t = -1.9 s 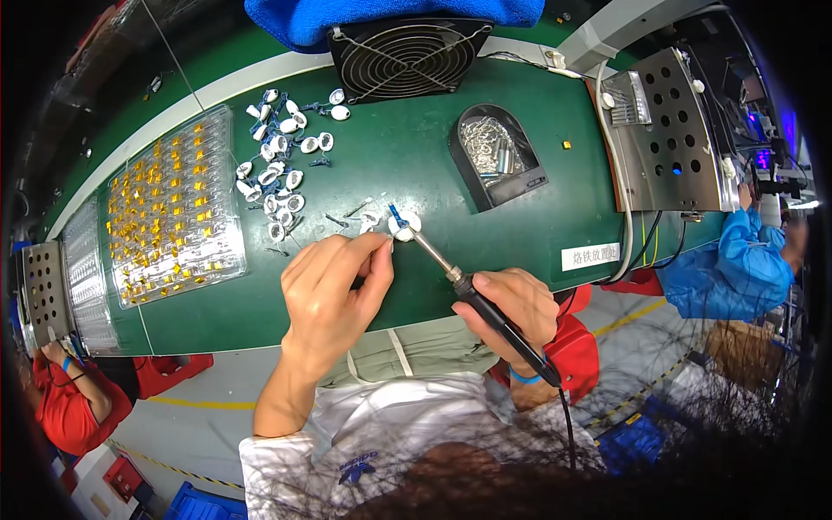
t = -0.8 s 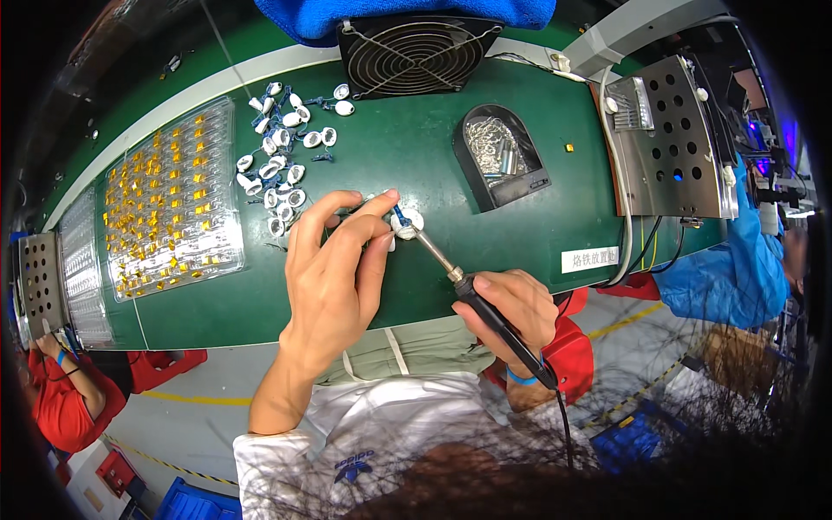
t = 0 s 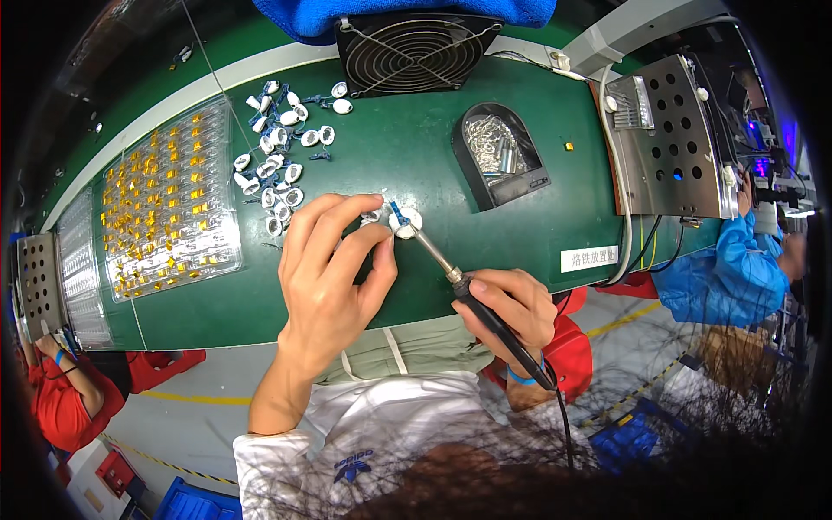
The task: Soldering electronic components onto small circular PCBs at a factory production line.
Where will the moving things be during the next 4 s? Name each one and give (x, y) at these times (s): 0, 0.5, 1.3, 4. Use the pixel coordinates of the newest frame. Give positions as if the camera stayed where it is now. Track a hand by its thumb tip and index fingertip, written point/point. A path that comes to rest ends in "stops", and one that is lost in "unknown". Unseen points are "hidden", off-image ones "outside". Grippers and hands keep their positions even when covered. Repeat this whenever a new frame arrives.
soldering iron with black handle: (476, 302) (475, 301) (475, 301) (540, 270)
thin solder wire: (221, 91) (227, 88) (233, 82) outside
left hand: (378, 242)/(378, 232) (379, 240)/(379, 231) (378, 236)/(380, 227) (462, 211)/(463, 214)
right hand: (456, 303)/(472, 280) (455, 302)/(471, 281) (456, 301)/(471, 281) (528, 283)/(538, 238)

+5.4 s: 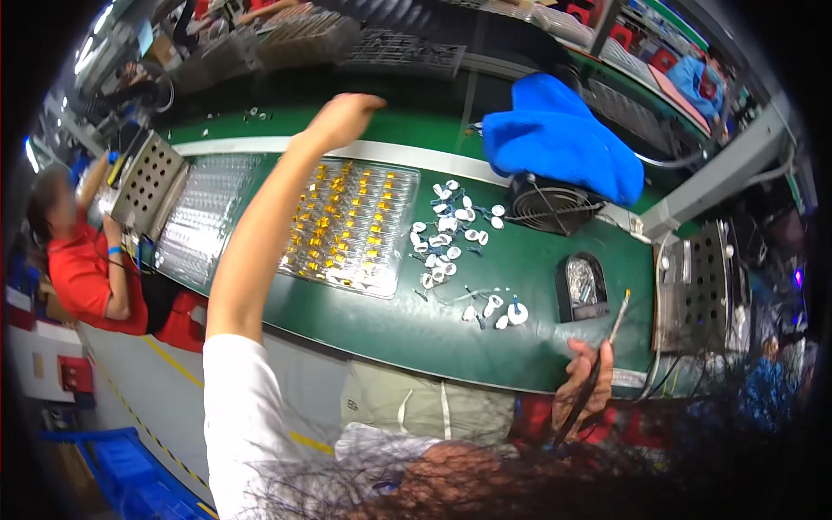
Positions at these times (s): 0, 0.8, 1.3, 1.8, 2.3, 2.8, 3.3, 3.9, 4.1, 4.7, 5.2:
soldering iron with black handle: (598, 364) (609, 377) (598, 375) (590, 375) (595, 374) (584, 370) (575, 360) (571, 361) (571, 359) (568, 369) (534, 392)
small yellow battery: hidden hidden hidden hidden hidden hidden hidden (341, 245) (335, 240) (510, 284) (512, 306)
white earbud shell with blue PCB: hidden (458, 105) (448, 145) (437, 178) (424, 222) hidden hidden hidden hidden hidden hidden
white earbud shell with blue PCB: hidden hidden (370, 97) (388, 129) hidden hidden hidden hidden hidden hidden hidden
left hand: (372, 116)/(384, 105) (457, 101)/(459, 107) (438, 132)/(446, 127) (373, 126)/(386, 121) (418, 220)/(429, 210) (335, 261)/(344, 252) (321, 263)/(332, 252) (328, 254)/(337, 242) (321, 250)/(330, 238) (495, 283)/(505, 276) (503, 306)/(508, 301)
right hand: (579, 360)/(600, 340) (593, 373)/(607, 356) (581, 372)/(595, 359) (572, 369)/(585, 357) (577, 369)/(598, 353) (562, 366)/(571, 349) (552, 356)/(560, 341) (546, 357)/(555, 345) (544, 356)/(555, 345) (534, 367)/(565, 345) (513, 384)/(544, 373)

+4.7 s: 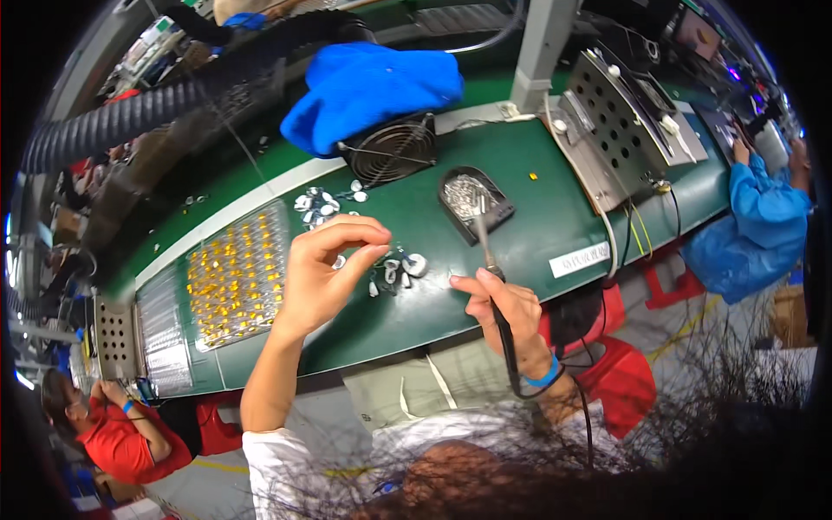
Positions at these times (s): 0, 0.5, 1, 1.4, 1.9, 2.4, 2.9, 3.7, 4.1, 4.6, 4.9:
soldering iron with black handle: (497, 289) (483, 326) (468, 325) (469, 325) (468, 325) (486, 323) (476, 323) (474, 323) (475, 323) (482, 325) (502, 307)
small yellow battery: (389, 246) (417, 260) (418, 262) (420, 261) (419, 262) (414, 261) stops
left hand: (375, 253)/(378, 243) (408, 266)/(411, 258) (409, 268)/(412, 261) (410, 268)/(413, 260) (410, 269)/(413, 260) (413, 271)/(416, 248) (409, 273)/(416, 245) (409, 275)/(417, 245) (408, 275)/(418, 246) (409, 276)/(419, 250) (406, 272)/(413, 252)
right hand: (464, 304)/(474, 268) (459, 329)/(480, 304) (449, 325)/(463, 302) (451, 326)/(463, 304) (451, 327)/(461, 306) (464, 328)/(484, 302) (457, 326)/(474, 307) (456, 329)/(472, 306) (456, 326)/(472, 306) (460, 328)/(478, 307) (475, 310)/(496, 282)

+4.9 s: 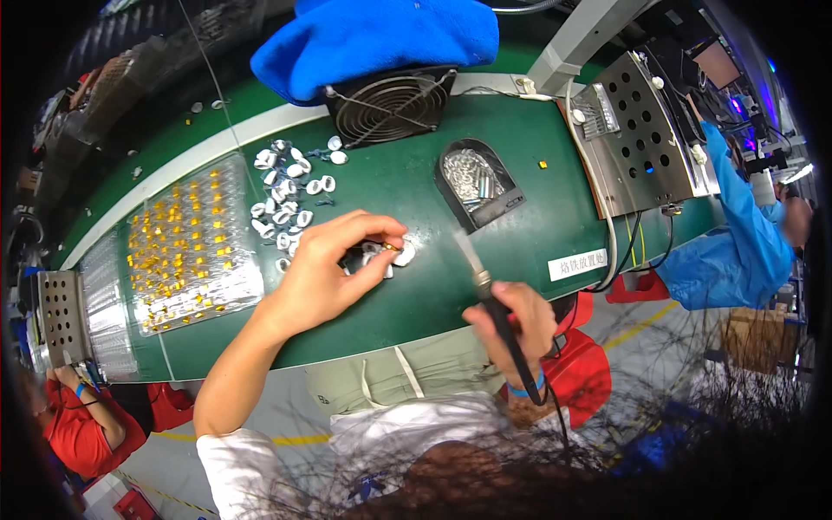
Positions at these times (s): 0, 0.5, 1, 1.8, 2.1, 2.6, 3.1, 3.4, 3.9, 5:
soldering iron with black handle: (495, 311) (508, 270) (497, 274) (473, 281) (440, 282) (464, 273) (469, 276) (479, 291) (479, 323) (463, 326)
white earbud shell with blue PCB: (400, 250) (340, 269) hidden hidden hidden hidden hidden hidden hidden hidden
white earbud shell with blue PCB: (196, 108) (196, 108) (238, 94) (408, 257) (394, 254) (408, 256) stops
small yellow battery: hidden hidden hidden hidden hidden (178, 232) (175, 221) (333, 236) (399, 239) (400, 244)
left hand: (385, 257)/(397, 235) (315, 258)/(323, 242) (244, 97)/(243, 81) (380, 265)/(388, 256) (382, 272)/(391, 261) (181, 238)/(180, 224) (177, 232)/(168, 207) (322, 247)/(327, 229) (399, 251)/(403, 216) (402, 256)/(410, 218)
right hand: (461, 307)/(494, 283) (478, 266)/(497, 235) (472, 271)/(487, 241) (438, 281)/(444, 275) (423, 289)/(420, 280) (427, 286)/(431, 272) (430, 286)/(437, 264) (441, 303)/(447, 273) (452, 325)/(476, 299) (439, 327)/(459, 301)

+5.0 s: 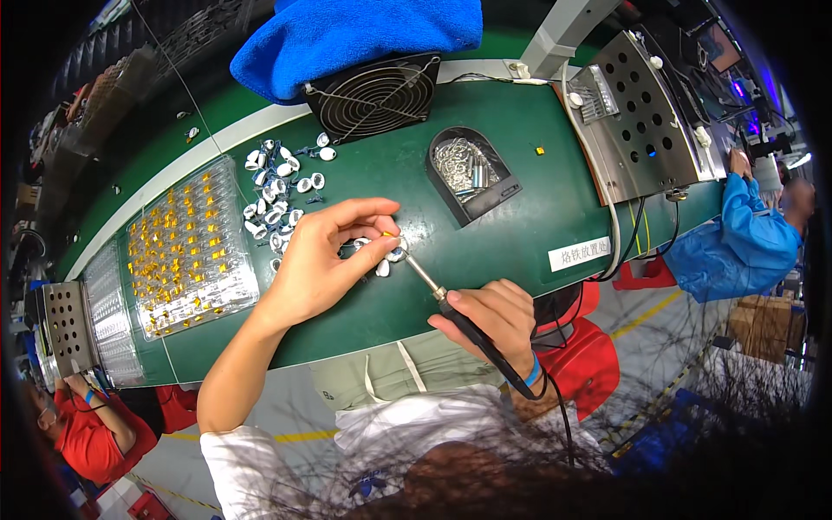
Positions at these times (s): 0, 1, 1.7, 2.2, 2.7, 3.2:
soldering iron with black handle: (458, 317) (461, 316) (460, 317) (461, 318) (474, 317) (480, 317)
left hand: (390, 248)/(397, 208) (382, 254)/(399, 215) (382, 253)/(401, 215) (381, 253)/(402, 215) (381, 258)/(392, 211) (377, 271)/(373, 248)
right hand: (433, 319)/(452, 292) (436, 322)/(457, 294) (435, 322)/(453, 293) (435, 323)/(453, 292) (440, 324)/(466, 293) (448, 325)/(477, 291)

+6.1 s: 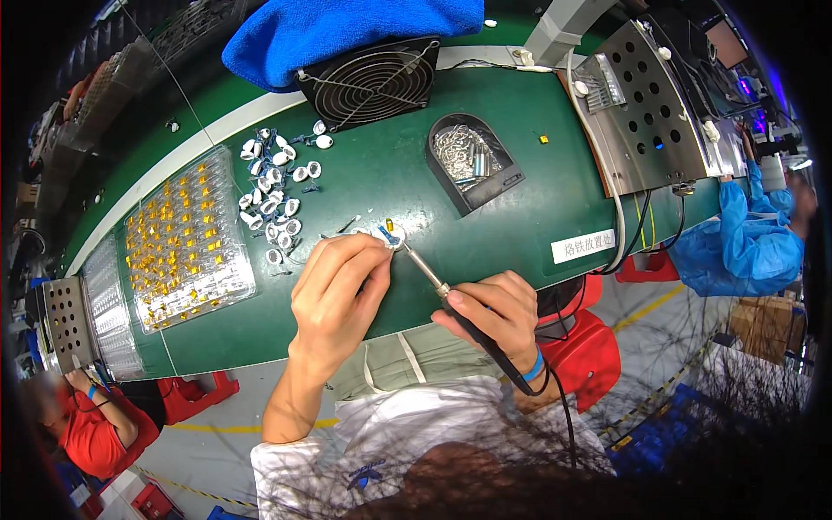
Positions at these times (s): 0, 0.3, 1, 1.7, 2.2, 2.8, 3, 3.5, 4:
soldering iron with black handle: (460, 312) (459, 312) (460, 314) (459, 316) (461, 314) (497, 258) (524, 249) (510, 260) (505, 269)
white earbud shell with blue PCB: (393, 239) (393, 239) (393, 239) (393, 239) (393, 239) (384, 241) (278, 264) hidden hidden
small yellow battery: (390, 225) (390, 225) (390, 225) (390, 225) (390, 225) (378, 227) (280, 249) hidden hidden
left hand: (382, 257)/(382, 253) (381, 257)/(381, 253) (381, 255)/(384, 247) (380, 255)/(385, 247) (379, 257)/(384, 247) (366, 258)/(367, 254) (253, 244)/(249, 237) (285, 86)/(297, 41) (387, 45)/(437, 40)
right hand: (435, 313)/(447, 293) (436, 314)/(448, 294) (434, 314)/(449, 293) (432, 313)/(447, 292) (433, 315)/(450, 293) (471, 241)/(482, 199) (499, 248)/(514, 209) (473, 253)/(490, 230) (458, 272)/(474, 247)

